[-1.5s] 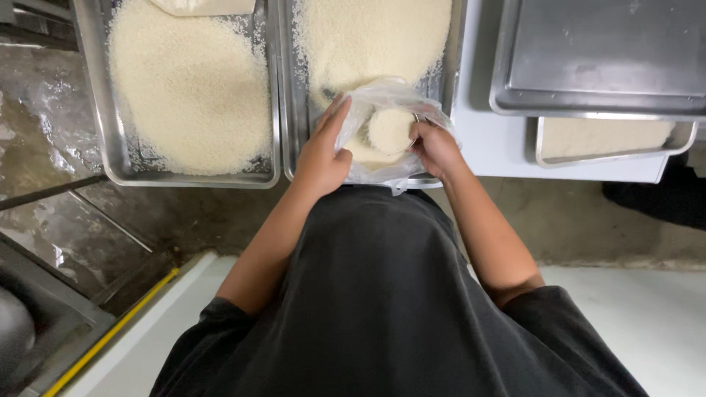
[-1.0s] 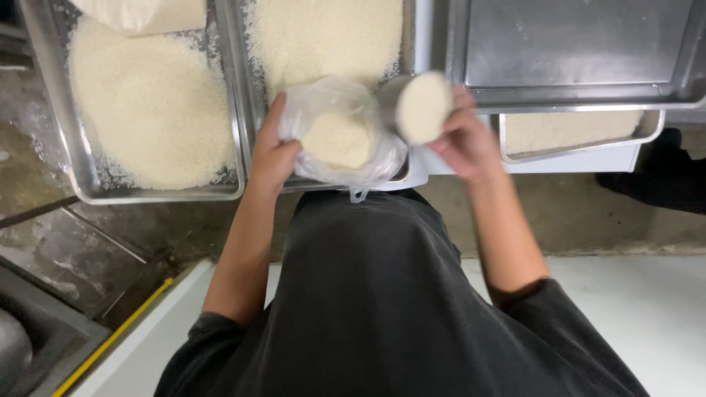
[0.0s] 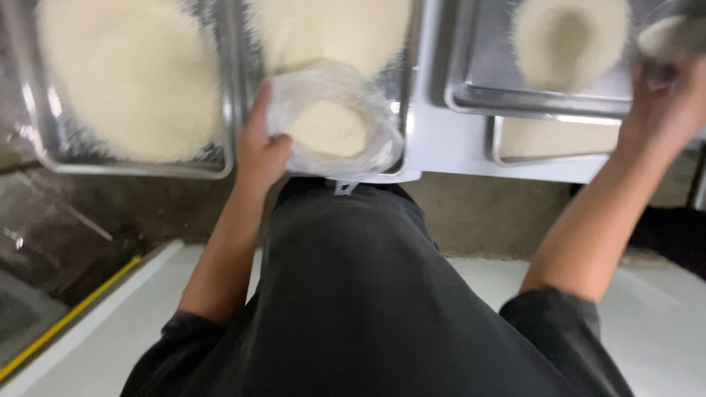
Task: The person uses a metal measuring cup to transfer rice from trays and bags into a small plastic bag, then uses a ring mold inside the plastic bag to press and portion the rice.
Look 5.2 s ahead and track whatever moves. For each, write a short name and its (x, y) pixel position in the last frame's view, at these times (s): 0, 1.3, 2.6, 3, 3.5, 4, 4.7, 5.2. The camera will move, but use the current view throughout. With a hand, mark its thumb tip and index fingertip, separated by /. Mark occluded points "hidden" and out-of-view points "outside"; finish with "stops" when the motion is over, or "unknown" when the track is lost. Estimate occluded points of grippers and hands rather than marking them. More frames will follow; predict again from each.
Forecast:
metal measuring cup: (671, 39) hidden hidden (324, 125) (311, 139) (298, 153) stops
small open translucent plastic bag of rice: (331, 124) (307, 132) (282, 140) (301, 144) (299, 150) (303, 154) (315, 152) (317, 143)
left hand: (282, 138)/(265, 84) (339, 139)/(327, 105) (323, 151)/(306, 103) (299, 151)/(288, 97) (280, 151)/(258, 103) (276, 160)/(259, 105) (282, 151)/(270, 91) (307, 134)/(284, 86)
right hand: (675, 65)/outside (288, 124)/(289, 98) (323, 114)/(328, 73) (336, 119)/(354, 79) (312, 119)/(313, 118) (315, 106)/(317, 105) (331, 133)/(327, 120) (332, 132)/(326, 120)

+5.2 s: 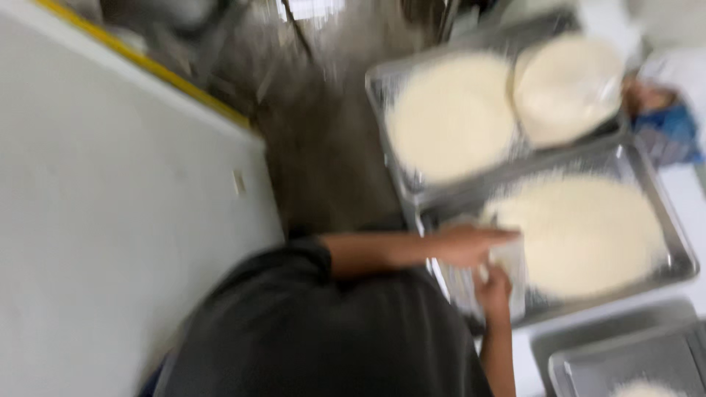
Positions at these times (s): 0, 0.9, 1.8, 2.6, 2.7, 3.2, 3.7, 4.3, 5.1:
small open translucent plastic bag of rice: (485, 276) (500, 286) (488, 281) (498, 282) (494, 283) (495, 287) (494, 259) (513, 274) (509, 275)
left hand: (488, 265)/(522, 238) (481, 262)/(526, 237) (481, 264)/(535, 249) (493, 257)/(549, 242) (490, 253)/(546, 240) (493, 260)/(543, 236) (481, 238)/(516, 227) (480, 244)/(533, 225) (472, 246)/(524, 231)
right hand: (477, 276)/(485, 269) (502, 296)/(511, 282) (492, 282)/(495, 276) (491, 258)/(490, 256) (501, 254)/(500, 256) (496, 257)/(501, 252) (490, 237)/(488, 239) (496, 256)/(489, 265) (482, 267)/(484, 267)

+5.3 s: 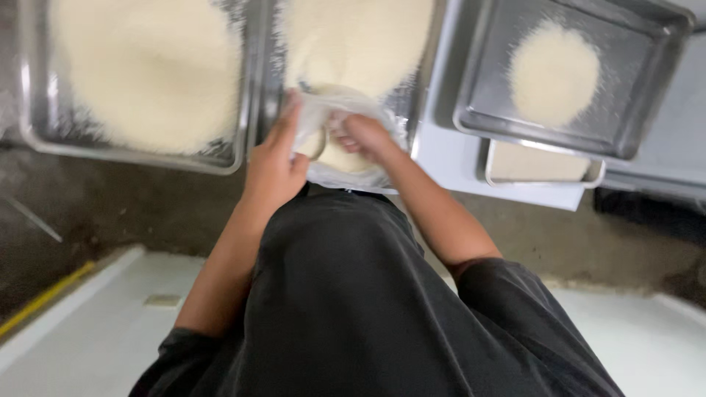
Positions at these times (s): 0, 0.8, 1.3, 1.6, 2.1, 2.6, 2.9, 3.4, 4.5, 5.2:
small open translucent plastic bag of rice: (344, 138) (336, 155) (334, 166) (336, 164) (327, 137) (334, 146) (326, 154) (326, 160) (331, 136) (344, 137)
left hand: (296, 154)/(295, 98) (310, 151)/(294, 99) (304, 164)/(294, 113) (294, 165)/(286, 115) (274, 148)/(271, 93) (290, 148)/(302, 93) (289, 149)/(301, 100) (290, 155)/(298, 103) (275, 146)/(284, 91) (277, 143)/(287, 92)
right hand: (337, 112)/(332, 114) (333, 138)/(329, 128) (333, 118)/(348, 115) (339, 113)/(347, 131) (321, 159)/(327, 125) (341, 120)/(338, 122) (312, 127)/(315, 125) (335, 145)/(327, 131) (321, 129)/(318, 111) (331, 126)/(333, 112)

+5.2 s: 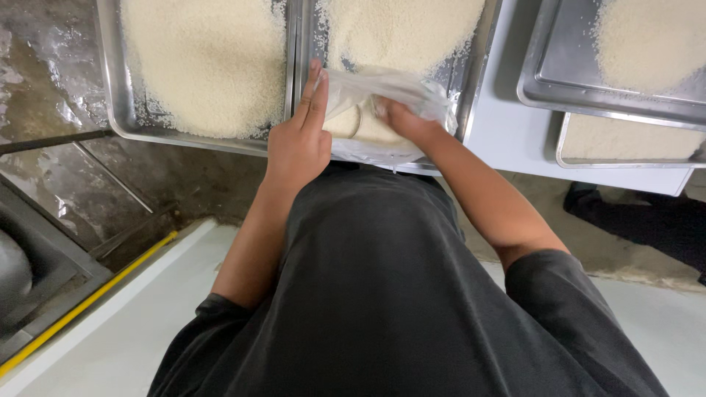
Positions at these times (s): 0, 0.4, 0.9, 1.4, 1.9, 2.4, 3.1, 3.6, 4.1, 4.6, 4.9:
metal measuring cup: (343, 120) (343, 120) (343, 120) (343, 120) (343, 120) (343, 120) (343, 120) (341, 116) (369, 109) (386, 114) (383, 119)
small open translucent plastic bag of rice: (384, 119) (373, 116) (375, 122) (381, 118) (381, 120) (379, 120) (379, 115) (377, 113) (389, 109) stops
left hand: (315, 128)/(321, 73) (308, 125)/(299, 64) (316, 127)/(314, 66) (336, 134)/(338, 71) (329, 128)/(337, 64) (327, 130)/(333, 69) (324, 126)/(327, 62) (317, 127)/(319, 66) (340, 128)/(342, 60) (355, 125)/(378, 59) (353, 128)/(377, 58)
right hand: (376, 106)/(379, 91) (350, 113)/(358, 99) (387, 106)/(390, 99) (375, 124)/(385, 106) (387, 99)/(386, 107) (380, 80)/(373, 77) (383, 90)/(374, 91) (371, 107)/(379, 109) (391, 110)/(396, 102) (395, 120)/(402, 122) (385, 117)/(399, 112)

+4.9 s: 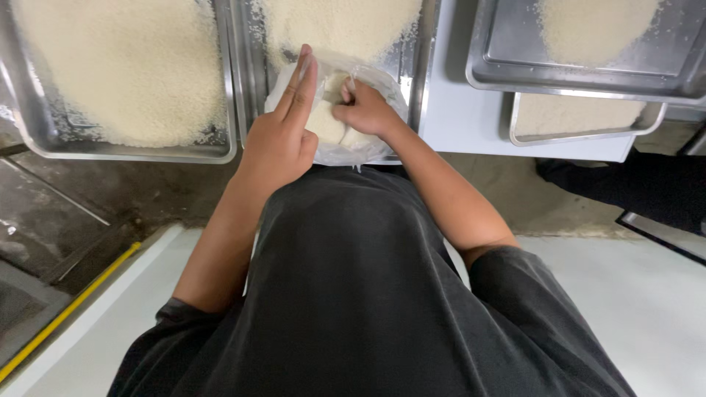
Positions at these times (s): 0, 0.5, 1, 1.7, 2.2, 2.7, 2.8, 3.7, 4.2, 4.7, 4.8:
metal measuring cup: (325, 122) (352, 121) (636, 34) outside outside (385, 140) (360, 127) hidden hidden (373, 115) (361, 112)
small open translucent plastic bag of rice: (336, 110) (356, 106) (358, 110) (369, 116) (361, 119) (348, 114) (347, 113) (399, 114) (388, 114) (370, 115) (369, 115)
left hand: (298, 131)/(311, 58) (300, 116)/(298, 38) (300, 109)/(287, 31) (320, 119)/(313, 46) (310, 131)/(326, 107) (308, 134)/(331, 79) (317, 135)/(338, 79) (419, 148)/(457, 90) (469, 140)/(495, 84) (366, 146)/(408, 91) (338, 155)/(379, 94)
right hand: (337, 110)/(352, 104) (375, 122)/(357, 92) (614, 68)/(602, 40) (699, 11)/outside outside (402, 148)/(422, 132) (374, 140)/(393, 125) (369, 117)/(369, 106) (382, 115)/(380, 111) (372, 112)/(377, 106) (366, 110)/(373, 104)

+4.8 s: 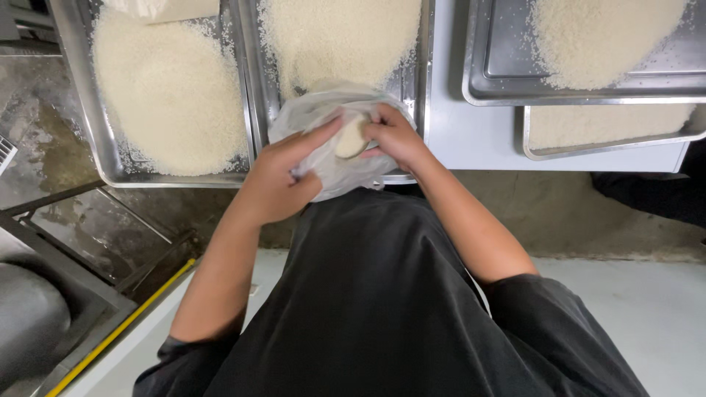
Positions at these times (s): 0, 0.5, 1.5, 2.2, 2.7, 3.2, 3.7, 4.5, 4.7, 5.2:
metal measuring cup: (353, 135) (362, 130) (378, 133) (376, 116) stops
small open translucent plastic bag of rice: (336, 138) (335, 139) (335, 138) (341, 130) (341, 134) (337, 133) (342, 130) (344, 126) (347, 123) (354, 128)
left hand: (313, 175)/(342, 119) (315, 183)/(337, 125) (302, 188)/(321, 130) (341, 179)/(353, 125) (347, 186)/(362, 143) (328, 188)/(339, 145) (312, 174)/(323, 164) (299, 141)/(304, 126) (312, 137)/(301, 119) (313, 146)/(311, 111)
right hand: (364, 133)/(370, 127) (368, 129)/(372, 105) (399, 138)/(395, 115) (381, 134)/(375, 116) (336, 154)/(333, 142) (336, 152)/(339, 146) (346, 160)/(341, 150) (330, 147)/(345, 114) (326, 138)/(338, 112) (335, 117)/(329, 118)

